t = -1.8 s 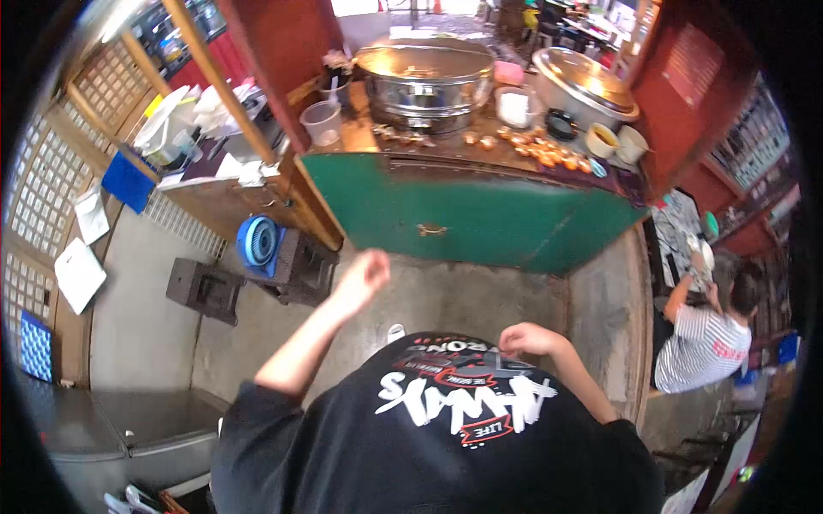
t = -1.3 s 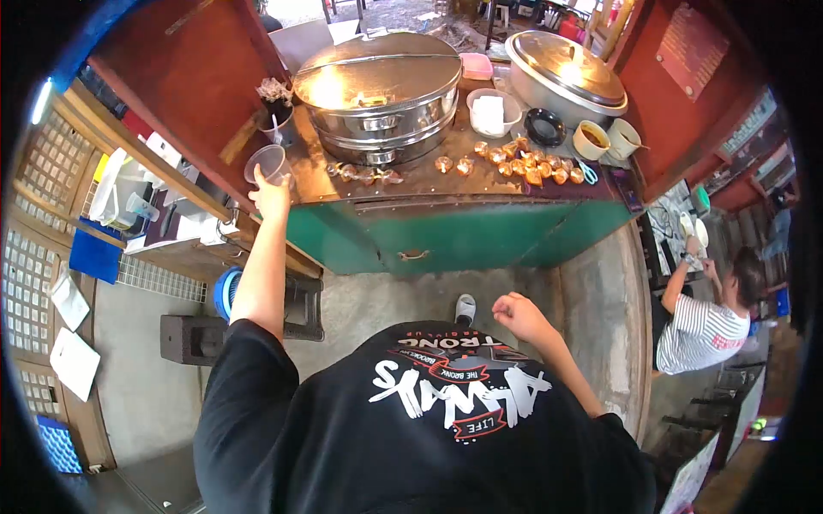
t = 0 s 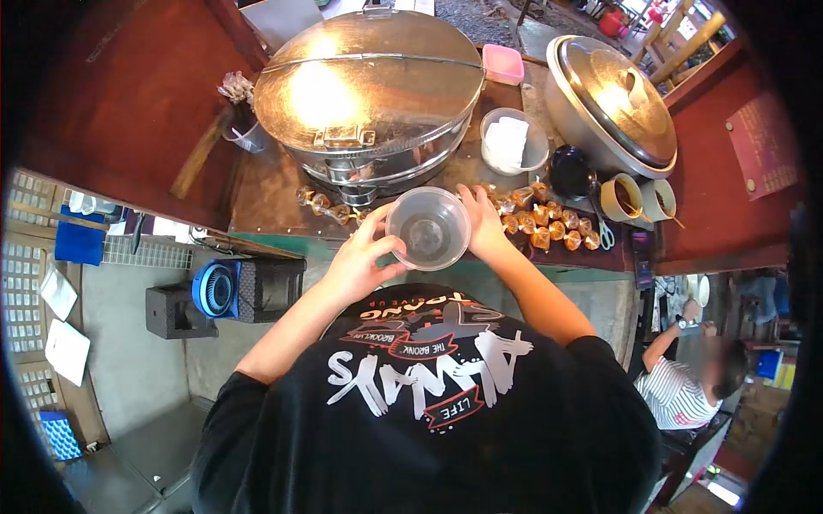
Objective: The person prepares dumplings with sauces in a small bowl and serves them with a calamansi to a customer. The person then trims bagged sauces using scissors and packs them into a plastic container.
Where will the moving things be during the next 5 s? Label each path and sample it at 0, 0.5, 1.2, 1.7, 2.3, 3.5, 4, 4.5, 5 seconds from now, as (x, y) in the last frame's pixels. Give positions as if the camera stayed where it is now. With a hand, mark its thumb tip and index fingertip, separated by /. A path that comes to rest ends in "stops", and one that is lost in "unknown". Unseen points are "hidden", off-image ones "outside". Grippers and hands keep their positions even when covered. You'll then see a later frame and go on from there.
clear round plastic container: (428, 229) (436, 221) (421, 234) (438, 214) (457, 204) (459, 211) (461, 215) (466, 217) (478, 218)
pair of small bagged sauces: hidden hidden hidden (491, 177) (442, 223) (446, 232) (447, 235) (448, 235) (456, 233)
left hand: (406, 269)/(399, 253) (419, 259)/(411, 244) (402, 272)/(395, 260) (424, 255)/(419, 240) (438, 229)/(431, 203) (434, 229)/(432, 215) (433, 228)/(432, 212) (435, 229)/(434, 212) (436, 231)/(452, 208)
right hand: (458, 211)/(451, 194) (467, 209)/(461, 193) (461, 207)/(446, 187) (490, 185)/(488, 165) (447, 231)/(437, 221) (460, 231)/(455, 224) (440, 231)/(446, 224) (451, 234)/(448, 231) (466, 229)/(461, 228)

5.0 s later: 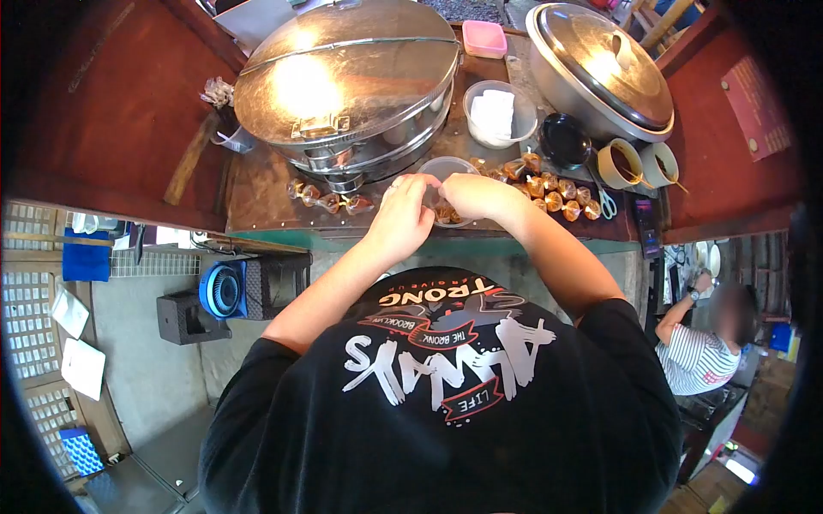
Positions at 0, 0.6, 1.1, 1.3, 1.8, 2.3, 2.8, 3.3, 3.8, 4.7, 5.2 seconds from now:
clear round plastic container: (447, 188) (450, 186) (452, 186) (453, 187) (456, 191) (458, 196) (456, 192) (451, 189) (458, 200) stops
pair of small bagged sauces: (445, 211) (447, 215) (465, 216) hidden hidden hidden hidden hidden hidden hidden hidden
small bagged brown sauce: (477, 164) (477, 164) (477, 164) (477, 164) (492, 162) (510, 158) (477, 193) (459, 206) (445, 217) hidden hidden
left hand: (421, 209)/(434, 184) (429, 198)/(438, 185) (462, 206)/(461, 200) (479, 212)/(463, 211) (454, 212)/(464, 205) (463, 221)/(463, 212) (459, 225)/(458, 223) (463, 234)/(451, 233) (432, 200)/(439, 194) (428, 210)/(434, 192) (429, 209)/(433, 192)
right hand: (454, 205)/(450, 205) (460, 203)/(458, 202) (484, 201)/(476, 201) (522, 164)/(510, 160) (477, 171)/(471, 162) (508, 165)/(508, 151) (481, 203)/(472, 188) (467, 221)/(468, 214) (464, 220)/(458, 214) (458, 209)/(457, 203) (446, 215)/(447, 207)

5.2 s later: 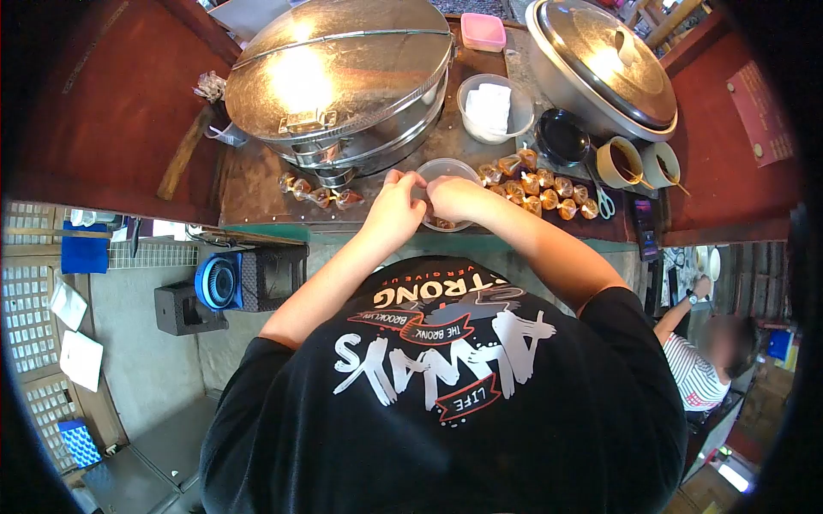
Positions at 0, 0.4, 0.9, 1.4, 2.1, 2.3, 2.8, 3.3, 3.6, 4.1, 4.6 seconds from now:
small bagged brown sauce: (496, 194) (496, 194) (496, 194) (496, 194) (496, 194) (496, 194) (496, 194) (496, 194) (493, 191) (458, 185) hidden
left hand: (417, 205)/(422, 188) (417, 205)/(422, 188) (415, 205)/(425, 188) (414, 204)/(424, 187) (416, 204)/(426, 184) (418, 203)/(426, 184) (419, 197)/(425, 183) (407, 206)/(418, 198) (407, 204)/(420, 200) (438, 232)/(426, 191) (437, 235)/(417, 193)
right hand: (436, 211)/(437, 203) (439, 207)/(436, 202) (452, 203)/(452, 201) (438, 212)/(435, 202) (441, 207)/(440, 204) (450, 203)/(446, 199) (515, 142)/(508, 136) (521, 188)/(516, 181) (505, 204)/(497, 194) (460, 195)/(454, 179) (447, 203)/(447, 203)

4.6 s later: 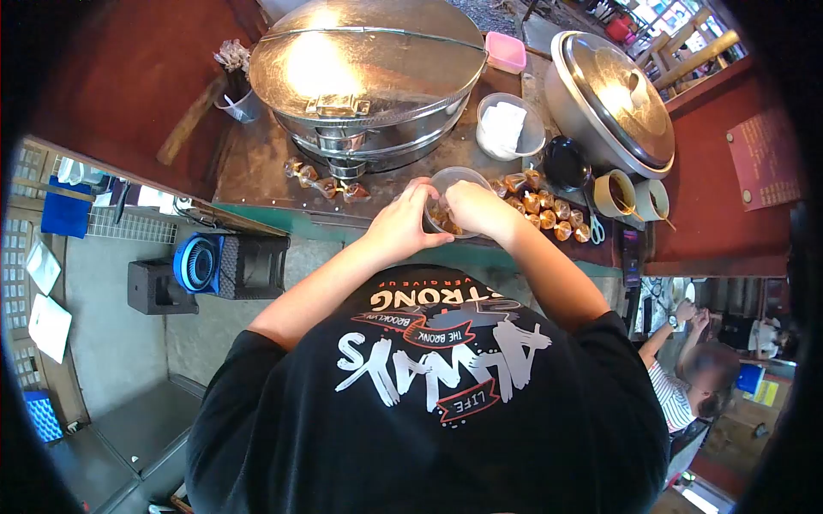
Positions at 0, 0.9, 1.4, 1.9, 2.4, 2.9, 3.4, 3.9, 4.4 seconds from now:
small bagged brown sauce: (545, 199) (545, 199) (545, 198) (545, 197) (546, 180) hidden hidden hidden hidden
left hand: (448, 240)/(434, 196) (450, 243)/(442, 195) (451, 243)/(445, 191) (455, 217)/(448, 191) (444, 211)/(437, 187) (443, 231)/(434, 195) (444, 231)/(434, 198) (444, 213)/(447, 197) (431, 200)/(438, 190)
right hand: (457, 210)/(456, 210) (452, 212)/(452, 210) (532, 187)/(522, 182) (552, 204)/(546, 192) (538, 190)/(543, 171) (461, 201)/(453, 190) (460, 206)/(461, 203) (518, 212)/(520, 209) (579, 221)/(581, 213)

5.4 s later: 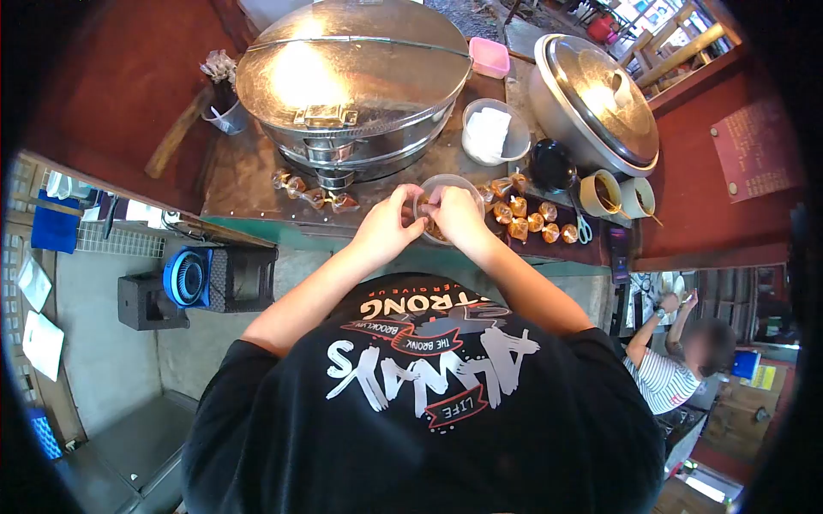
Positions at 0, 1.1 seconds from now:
left hand: (423, 223)/(419, 195) (425, 205)/(423, 197)
right hand: (425, 211)/(434, 207) (457, 217)/(454, 210)

